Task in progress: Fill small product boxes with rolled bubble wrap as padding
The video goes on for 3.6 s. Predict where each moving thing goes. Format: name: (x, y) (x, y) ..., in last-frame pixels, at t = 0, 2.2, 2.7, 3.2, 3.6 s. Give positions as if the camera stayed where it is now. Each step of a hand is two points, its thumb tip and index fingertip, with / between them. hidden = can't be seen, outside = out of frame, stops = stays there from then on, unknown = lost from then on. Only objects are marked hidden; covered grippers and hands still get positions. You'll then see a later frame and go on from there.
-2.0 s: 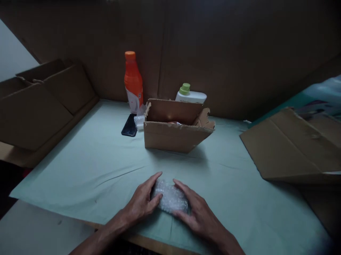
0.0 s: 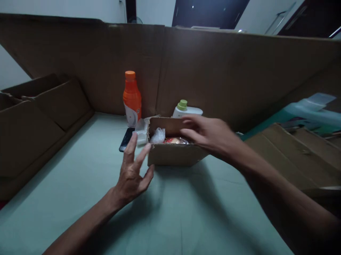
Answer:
cardboard box with red packet: (176, 145) outside (303, 218) stops
left hand: (149, 163)/(152, 143) (186, 238)/(187, 216) (178, 248)/(185, 228) outside/(183, 228) (10, 157)/outside
right hand: (181, 130)/(179, 123) outside outside (221, 222)/(218, 207) (153, 207)/(146, 196)

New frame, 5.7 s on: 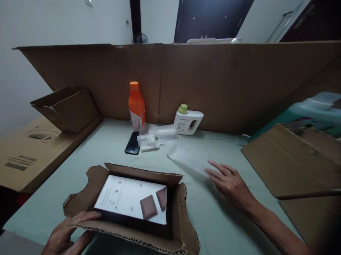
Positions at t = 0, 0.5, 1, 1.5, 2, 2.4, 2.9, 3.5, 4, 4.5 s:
cardboard box with white product carton: hidden hidden hidden (153, 160) (170, 155) (172, 140) stops
clear bubble wrap strip: (188, 160) (174, 141) (178, 146) (232, 205) (218, 208) (200, 213) (202, 216) (159, 198) (164, 199) (160, 197)
clear bubble wrap strip: hidden hidden (203, 174) (203, 174) (203, 174) (203, 174) (203, 174) (203, 174) (204, 177) (190, 228)
right hand: (220, 179)/(207, 179) (161, 146)/(157, 141) (201, 135)/(199, 144) (258, 224)/(262, 237) (240, 236)/(237, 242) (225, 250)/(217, 249) (235, 244)/outside (179, 215)/(173, 207) (213, 185)/(215, 189) (222, 248)/(218, 249)

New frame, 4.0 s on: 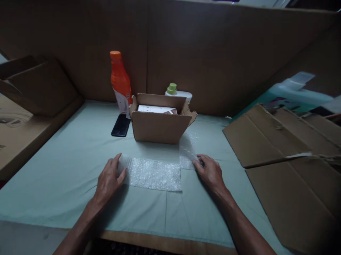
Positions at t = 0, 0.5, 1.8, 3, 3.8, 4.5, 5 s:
clear bubble wrap strip: (152, 174) (147, 172) (143, 173) (156, 207) (151, 181) (150, 193) (146, 182)
clear bubble wrap strip: (189, 153) (173, 194) (148, 174) (157, 220) (150, 190) (148, 198) hidden
left hand: (123, 168)/(121, 155) (170, 200)/(166, 183) (109, 163)/(106, 151) (130, 221)/(155, 205) (147, 210)/(145, 187) (142, 208)/(145, 188) (133, 194)/(125, 175)
right hand: (195, 159)/(197, 163) (198, 205)/(195, 206) (174, 175)/(173, 169) (173, 248)/(166, 239) (164, 206)/(156, 203) (157, 203)/(151, 195) (153, 191)/(147, 181)

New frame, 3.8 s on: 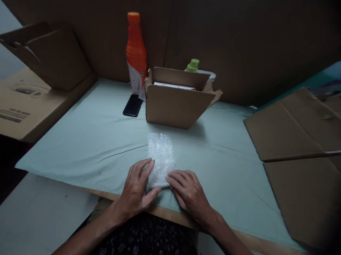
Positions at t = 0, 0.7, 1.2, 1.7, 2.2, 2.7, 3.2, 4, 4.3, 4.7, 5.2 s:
cardboard box with white product carton: (177, 99) (177, 99) (177, 99) (177, 99) (179, 101) (167, 118) (165, 121) (162, 125) stops
clear bubble wrap strip: (161, 160) (159, 170) (156, 160) (168, 175) (224, 154) (226, 94) (206, 108) (191, 116) (193, 118) (191, 119) (186, 121)
clear bubble wrap strip: (161, 166) (159, 173) hidden hidden hidden hidden hidden hidden hidden hidden hidden
left hand: (156, 183)/(156, 163) (151, 181)/(156, 164) (144, 168)/(136, 151) (164, 175)/(162, 150) (164, 96)/(167, 98) (157, 116)/(163, 119) unknown
right hand: (172, 183)/(164, 179) (166, 179)/(161, 171) (163, 168)/(158, 159) (173, 180)/(172, 179) (222, 157)/(224, 152) (232, 94)/(243, 90) (208, 109)/(210, 90) (196, 113)/(200, 114) (203, 110)/(206, 115) (196, 110)/(201, 115) (193, 115)/(191, 121)

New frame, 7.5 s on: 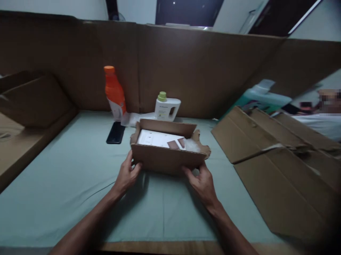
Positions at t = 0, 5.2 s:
cardboard box with white product carton: (166, 149) (224, 134)
right hand: (184, 164)/(188, 158) (150, 123)/(150, 124)

